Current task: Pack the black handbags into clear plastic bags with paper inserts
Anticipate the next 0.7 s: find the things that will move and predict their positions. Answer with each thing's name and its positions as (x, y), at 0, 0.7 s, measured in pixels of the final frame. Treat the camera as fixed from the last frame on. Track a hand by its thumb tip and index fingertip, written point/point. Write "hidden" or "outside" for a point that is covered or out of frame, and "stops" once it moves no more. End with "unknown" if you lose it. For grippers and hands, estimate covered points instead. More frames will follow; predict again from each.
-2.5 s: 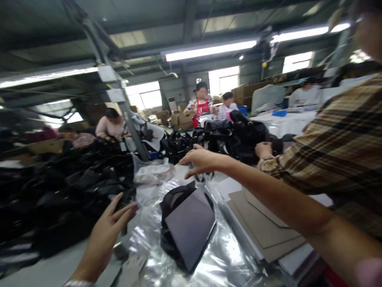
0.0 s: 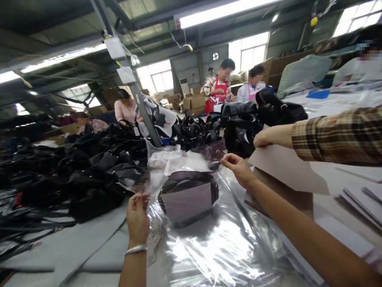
black handbag: (189, 196) (184, 214)
clear plastic bag: (184, 185) (178, 202)
white paper insert: (187, 203) (184, 222)
right hand: (220, 162)/(224, 163) (207, 168)/(207, 167)

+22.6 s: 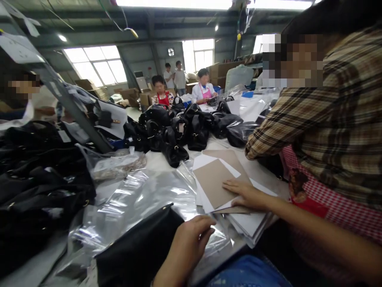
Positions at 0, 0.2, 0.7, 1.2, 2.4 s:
black handbag: (138, 254) (142, 258) (157, 249) (143, 256) (143, 256)
white and brown paper insert: (216, 183) (216, 181) (204, 164) (139, 273) (147, 257)
brown-backed paper inserts: (215, 186) (216, 183) (217, 177) stops
left hand: (213, 231)/(221, 227) (172, 239)/(179, 227) (131, 255)/(125, 234) (99, 274)/(93, 241) (148, 246)/(143, 224)
right hand: (232, 203)/(222, 184) (230, 197)/(223, 188) (228, 167)/(219, 154) (144, 210)/(138, 210) (212, 201)/(202, 186)

